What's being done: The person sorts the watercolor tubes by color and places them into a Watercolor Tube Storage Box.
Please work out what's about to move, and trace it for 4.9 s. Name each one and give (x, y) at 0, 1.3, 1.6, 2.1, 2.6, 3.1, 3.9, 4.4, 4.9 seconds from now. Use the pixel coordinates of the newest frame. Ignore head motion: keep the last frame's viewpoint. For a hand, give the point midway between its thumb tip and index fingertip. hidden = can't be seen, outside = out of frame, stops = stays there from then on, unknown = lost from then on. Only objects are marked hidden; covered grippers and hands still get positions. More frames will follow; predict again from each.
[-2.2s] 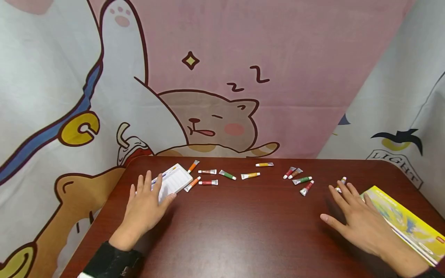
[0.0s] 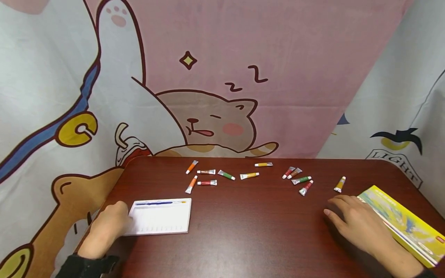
white plastic paint tube tray with brush: (159, 216) (204, 214) (212, 212) (217, 211) (228, 209) (237, 208) (253, 211) (258, 212) (260, 212)
left hand: (123, 221) (171, 221) (177, 220) (185, 220) (194, 221) (204, 219) (218, 217) (225, 218) (226, 215)
right hand: (330, 210) (306, 211) (297, 215) (288, 219) (281, 221) (278, 217) (282, 217) (288, 218) (289, 218)

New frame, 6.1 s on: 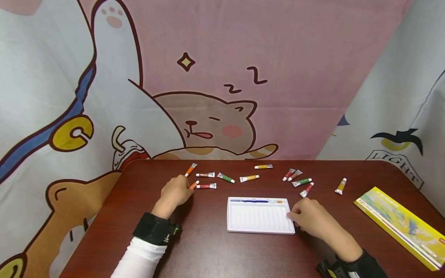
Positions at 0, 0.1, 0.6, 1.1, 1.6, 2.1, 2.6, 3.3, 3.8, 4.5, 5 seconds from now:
orange watercolor tube: (193, 186) (193, 186) (197, 183) (218, 194) (226, 209) (230, 218) stops
left hand: (189, 194) (188, 194) (194, 189) (214, 199) (224, 208) (229, 214) (232, 207) (231, 211) (232, 215) (231, 225) (230, 225)

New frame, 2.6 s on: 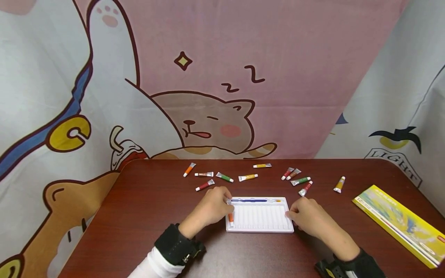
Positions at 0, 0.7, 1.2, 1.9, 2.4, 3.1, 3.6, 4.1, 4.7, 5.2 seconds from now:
left hand: (230, 207) (230, 210) (231, 214) (230, 225) (229, 224) (228, 223) (228, 222) (220, 202) (200, 172) (188, 169)

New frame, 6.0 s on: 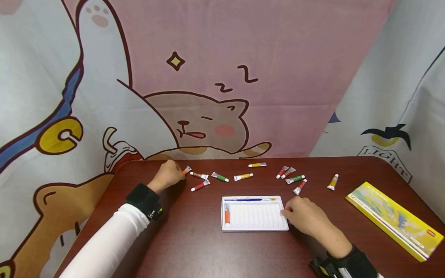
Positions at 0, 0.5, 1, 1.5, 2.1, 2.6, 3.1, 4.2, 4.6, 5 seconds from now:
orange watercolor tube: (185, 171) (187, 167) (209, 185) (222, 204) (229, 209) (231, 211) stops
left hand: (179, 179) (184, 172) (207, 191) (221, 209) (224, 218) (227, 221) (230, 223) stops

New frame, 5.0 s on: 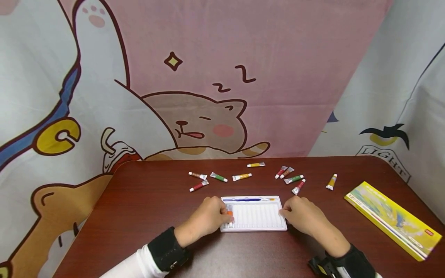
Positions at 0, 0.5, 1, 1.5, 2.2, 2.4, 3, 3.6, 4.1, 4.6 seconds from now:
red watercolor tube: (199, 186) (199, 186) (199, 186) (199, 186) (202, 185) (203, 185) (205, 184) (204, 189) (212, 197) (226, 209)
left hand: (228, 225) (229, 225) (228, 224) (227, 224) (213, 193) (205, 189) (197, 188) (201, 196) (211, 200) (224, 211)

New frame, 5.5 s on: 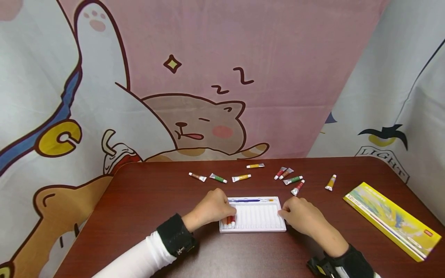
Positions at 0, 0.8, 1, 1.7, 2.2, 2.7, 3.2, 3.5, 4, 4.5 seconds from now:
red watercolor tube: (298, 188) (298, 188) (298, 188) (298, 188) (298, 188) (297, 189) (299, 188) (298, 180) (265, 187) (251, 199)
left hand: (229, 219) (232, 226) (232, 226) (232, 227) (232, 228) (232, 227) (231, 224) (227, 203) (245, 198) (253, 205)
right hand: (282, 220) (282, 220) (282, 220) (283, 219) (296, 200) (301, 190) (304, 192) (302, 187) (268, 195) (252, 210)

